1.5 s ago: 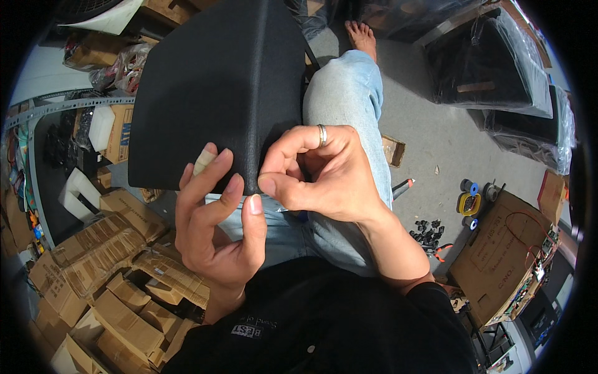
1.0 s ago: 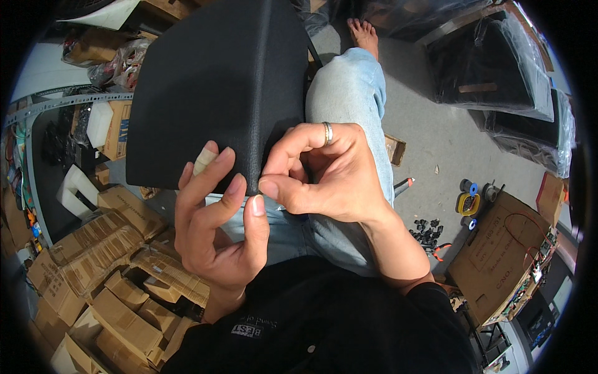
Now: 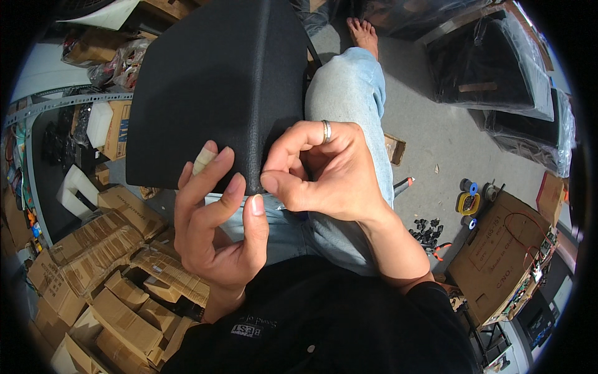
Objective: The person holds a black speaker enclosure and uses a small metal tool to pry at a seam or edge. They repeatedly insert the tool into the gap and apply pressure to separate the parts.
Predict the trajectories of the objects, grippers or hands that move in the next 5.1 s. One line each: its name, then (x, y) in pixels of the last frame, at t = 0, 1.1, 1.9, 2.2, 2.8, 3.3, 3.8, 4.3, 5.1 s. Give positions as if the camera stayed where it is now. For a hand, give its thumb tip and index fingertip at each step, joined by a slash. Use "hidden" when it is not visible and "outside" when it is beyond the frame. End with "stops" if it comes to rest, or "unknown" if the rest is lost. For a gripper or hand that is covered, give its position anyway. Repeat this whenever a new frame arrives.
black speaker enclosure: (223, 95) (225, 95) (224, 97) (224, 98) (234, 89) (224, 85) (221, 85) (217, 85) (214, 84)
left hand: (251, 198)/(241, 182) (250, 197)/(244, 182) (250, 197)/(246, 184) (217, 183)/(222, 163) outside outside outside outside outside
right hand: (265, 186)/(272, 174) (266, 190)/(273, 174) (267, 187)/(274, 175) (261, 184)/(269, 175) (212, 146)/(238, 126) (210, 121)/(206, 106) (212, 133)/(207, 122) (200, 135)/(201, 126) (201, 147)/(196, 135)

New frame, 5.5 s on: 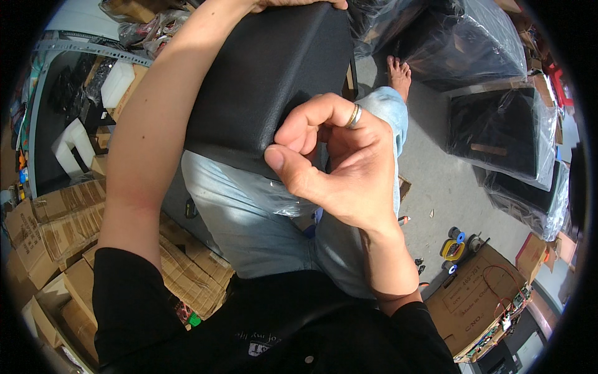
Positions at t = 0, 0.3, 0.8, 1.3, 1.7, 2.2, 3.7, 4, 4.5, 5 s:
right hand: (273, 156)/(281, 143) (273, 156)/(281, 142) (277, 159)/(284, 140) (278, 161)/(281, 146) (278, 163)/(282, 153) (278, 166)/(284, 155) (275, 165)/(281, 157) (278, 165)/(282, 155) (276, 166)/(281, 158) (275, 165)/(281, 161)

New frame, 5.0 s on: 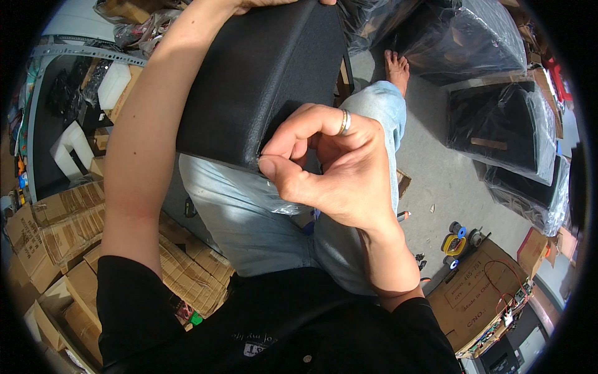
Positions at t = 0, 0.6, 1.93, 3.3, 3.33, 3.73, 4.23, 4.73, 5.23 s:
black speaker enclosure: (259, 82) (259, 83) (256, 86) (258, 87) (259, 86) (265, 89) (272, 88) (261, 88) (262, 94)
right hand: (268, 164)/(274, 159) (268, 167)/(274, 162) (269, 171)/(276, 165) (277, 165)/(283, 167) (278, 164)/(284, 167) (367, 164)/(372, 163) (401, 178)/(400, 181) (320, 175)/(320, 164) (294, 182)/(289, 164)

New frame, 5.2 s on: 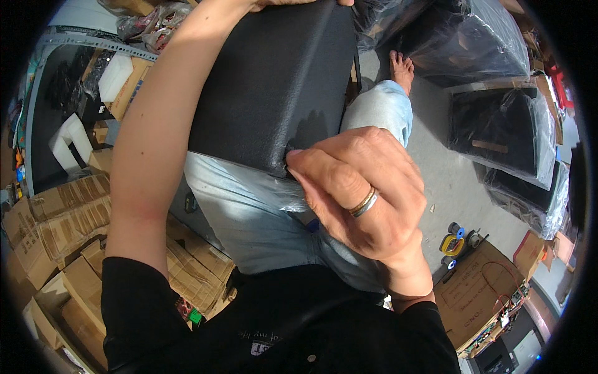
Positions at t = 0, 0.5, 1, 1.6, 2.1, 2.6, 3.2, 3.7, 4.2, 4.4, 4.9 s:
right hand: (312, 176)/(311, 158) (297, 172)/(304, 164) (319, 175)/(330, 173) (284, 176)/(296, 159) (288, 175)/(296, 164) (286, 175)/(294, 164) (284, 175)/(292, 164) (290, 174)/(297, 162) stops

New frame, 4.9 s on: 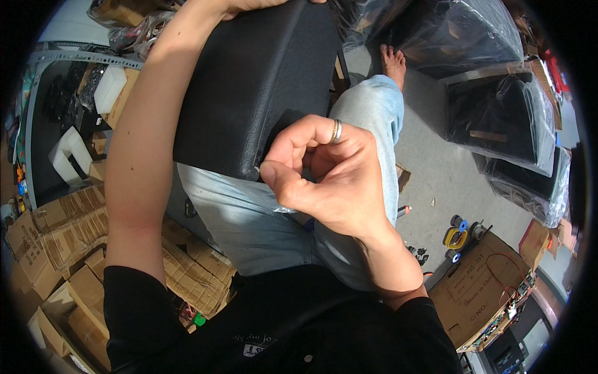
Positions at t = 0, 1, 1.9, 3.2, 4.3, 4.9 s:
black speaker enclosure: (255, 89) hidden (260, 90) (261, 104) stops
small metal pin tool: (259, 166) hidden hidden hidden (266, 190) (271, 183)
right hand: (268, 176)/(272, 167) (273, 184)/(279, 170) (270, 169)/(275, 162) (414, 153)/(414, 151) (277, 189)/(282, 178) (284, 189)/(290, 176)

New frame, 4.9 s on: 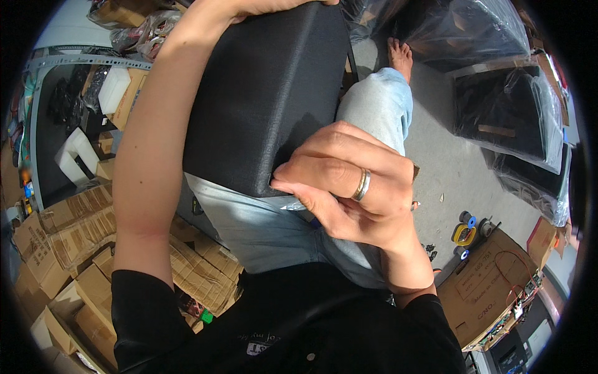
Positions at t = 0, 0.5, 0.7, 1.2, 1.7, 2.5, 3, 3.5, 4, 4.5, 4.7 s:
right hand: (286, 186)/(291, 174) (282, 188)/(289, 176) (283, 186)/(288, 176) (284, 184)/(288, 178) (281, 190)/(286, 184) (280, 193)/(282, 184) (279, 195)/(278, 185) (281, 192)/(285, 186) (272, 197)/(281, 191) stops

